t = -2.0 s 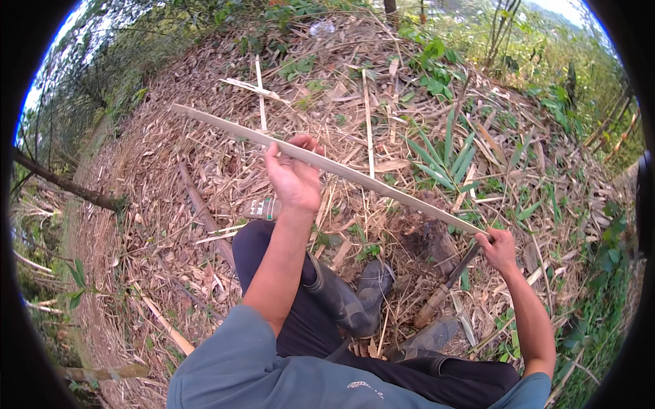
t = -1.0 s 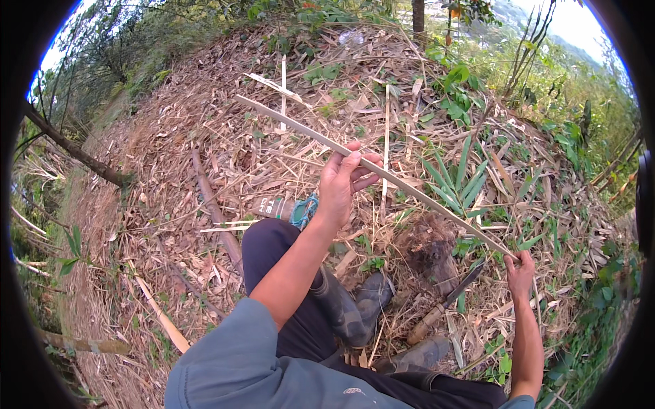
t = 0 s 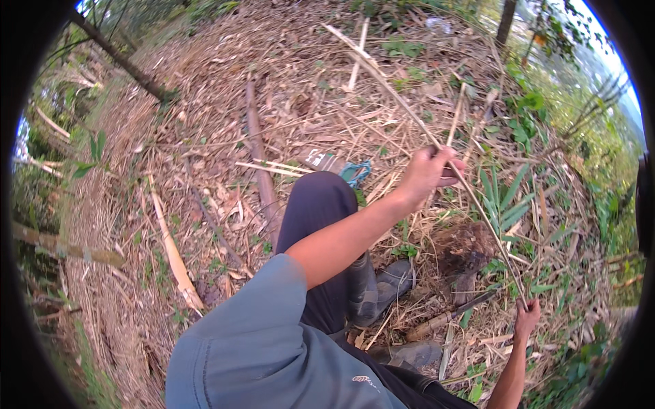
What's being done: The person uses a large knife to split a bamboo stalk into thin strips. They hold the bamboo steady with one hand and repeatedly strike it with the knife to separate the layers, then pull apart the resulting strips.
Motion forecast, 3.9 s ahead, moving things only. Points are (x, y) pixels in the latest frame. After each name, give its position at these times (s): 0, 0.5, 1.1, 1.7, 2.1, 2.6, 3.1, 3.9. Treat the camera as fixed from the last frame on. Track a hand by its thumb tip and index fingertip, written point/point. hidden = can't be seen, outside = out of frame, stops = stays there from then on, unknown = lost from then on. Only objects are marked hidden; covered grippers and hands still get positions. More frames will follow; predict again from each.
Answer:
wide pointed pale bamboo strip: (455, 171) (461, 149) (467, 148) (467, 147) (485, 164) (497, 177) (485, 196) (495, 228)
short thin bamboo strip: (270, 169) (270, 169) (270, 169) (270, 169) (273, 174) (264, 154) (239, 126) hidden
left hand: (449, 149)/(454, 155) (446, 146)/(445, 150) (450, 146)/(443, 153) (441, 134)/(439, 133) (272, 154)/(275, 156) (271, 152)/(273, 155) (240, 127)/(248, 123) (424, 244)/(449, 232)
right hand: (521, 301)/(527, 309) (518, 296)/(515, 314) (517, 299)/(513, 319) (518, 297)/(513, 317) (512, 300)/(509, 317) (515, 310)/(512, 327) (502, 308)/(499, 326) (483, 284)/(466, 303)

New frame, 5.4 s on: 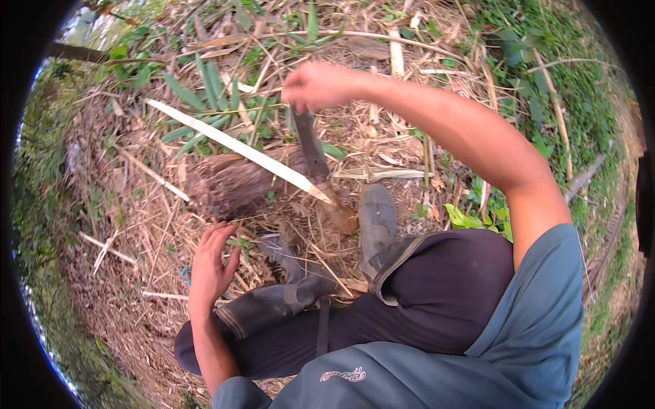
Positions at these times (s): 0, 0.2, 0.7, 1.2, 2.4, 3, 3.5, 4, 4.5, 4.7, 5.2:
left hand: (237, 250)/(234, 229) (238, 246)/(236, 227) (227, 237)/(229, 226) (155, 171)/(170, 164) (168, 175)/(179, 165) (171, 173)/(182, 166) (173, 171)/(183, 166) (170, 171)/(179, 166) (165, 166)/(169, 165) (161, 164)/(169, 166) (164, 169)/(169, 163)
right hand: (282, 95)/(291, 102) (396, 59)/(399, 66) (419, 149)/(432, 148) (458, 141)/(460, 144) (515, 163)/(517, 162) (517, 164)/(520, 164) (523, 159)/(525, 159) (533, 159)/(542, 158) (492, 288)/(491, 290) (486, 291)/(490, 291) (480, 301)/(483, 301)

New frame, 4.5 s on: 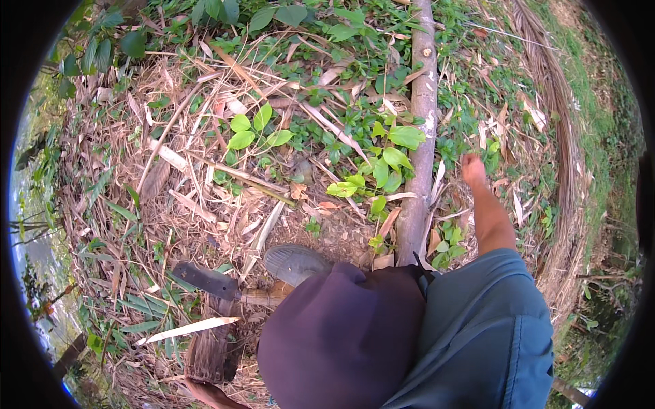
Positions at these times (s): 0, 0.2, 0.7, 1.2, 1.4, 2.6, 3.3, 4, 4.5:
left hand: (185, 377)/(187, 370) (183, 377)/(189, 371) (188, 377)/(186, 370) (184, 376)/(185, 367) (189, 376)/(187, 365) (194, 370)/(193, 363) (194, 369)/(193, 361) (188, 363)/(189, 357) (189, 362)/(191, 358)
right hand: (464, 158)/(466, 159) (463, 166)/(466, 160) (469, 176)/(472, 171) (470, 182)/(474, 177) (470, 184)/(474, 179) (182, 154)/(182, 144) (167, 194)/(159, 182) unknown

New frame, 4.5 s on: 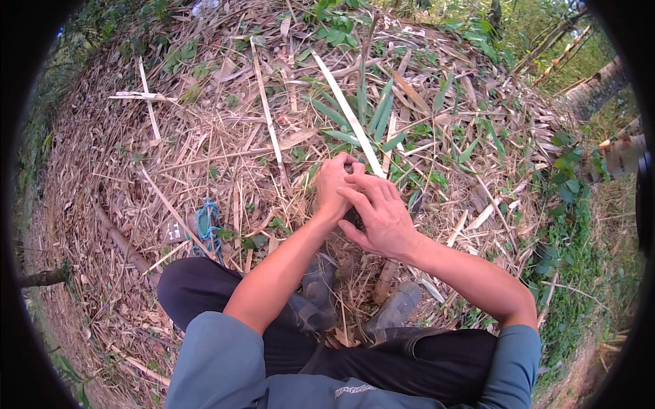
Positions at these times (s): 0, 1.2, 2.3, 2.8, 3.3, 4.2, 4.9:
short flat bamboo piece: (400, 146) (400, 146) (401, 149) (396, 155) (396, 154) (405, 133) (417, 74)
right hand: (349, 224)/(344, 189) (335, 230)/(327, 196) (412, 149)/(411, 149) (397, 161)/(402, 161) (396, 154)/(403, 155) (410, 136)/(412, 134) (433, 88)/(421, 89)

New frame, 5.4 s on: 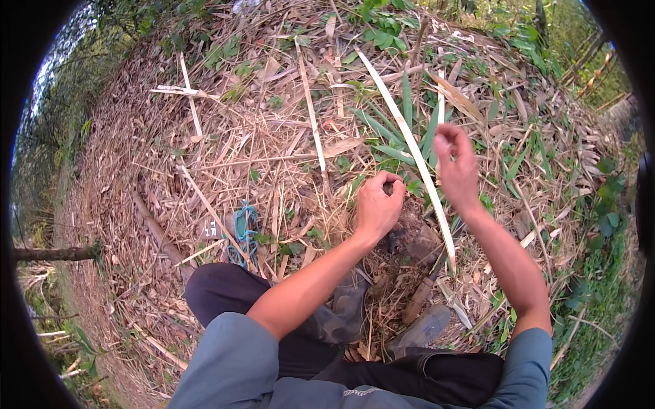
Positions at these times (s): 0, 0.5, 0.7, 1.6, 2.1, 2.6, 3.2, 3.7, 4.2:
long narrow bamboo strip: (312, 116) (315, 114) (314, 116) (300, 108) (325, 74) (450, 90) (434, 92) (288, 116) (288, 116)
left hand: (398, 182)/(398, 183) (331, 164)/(320, 165) (335, 168)/(322, 168) (299, 124)/(310, 134) (327, 189)/(337, 200) (383, 239)/(375, 250) (379, 220)/(373, 234) (317, 167)/(299, 152) (346, 181)/(345, 177)
right hand: (439, 140)/(443, 130) (357, 207)/(374, 174) (356, 204)/(374, 177) (357, 200)/(373, 189) (394, 177)/(396, 167) (470, 140)/(453, 117) (464, 139)/(449, 130) (466, 223)/(470, 219) (407, 296)/(418, 303)

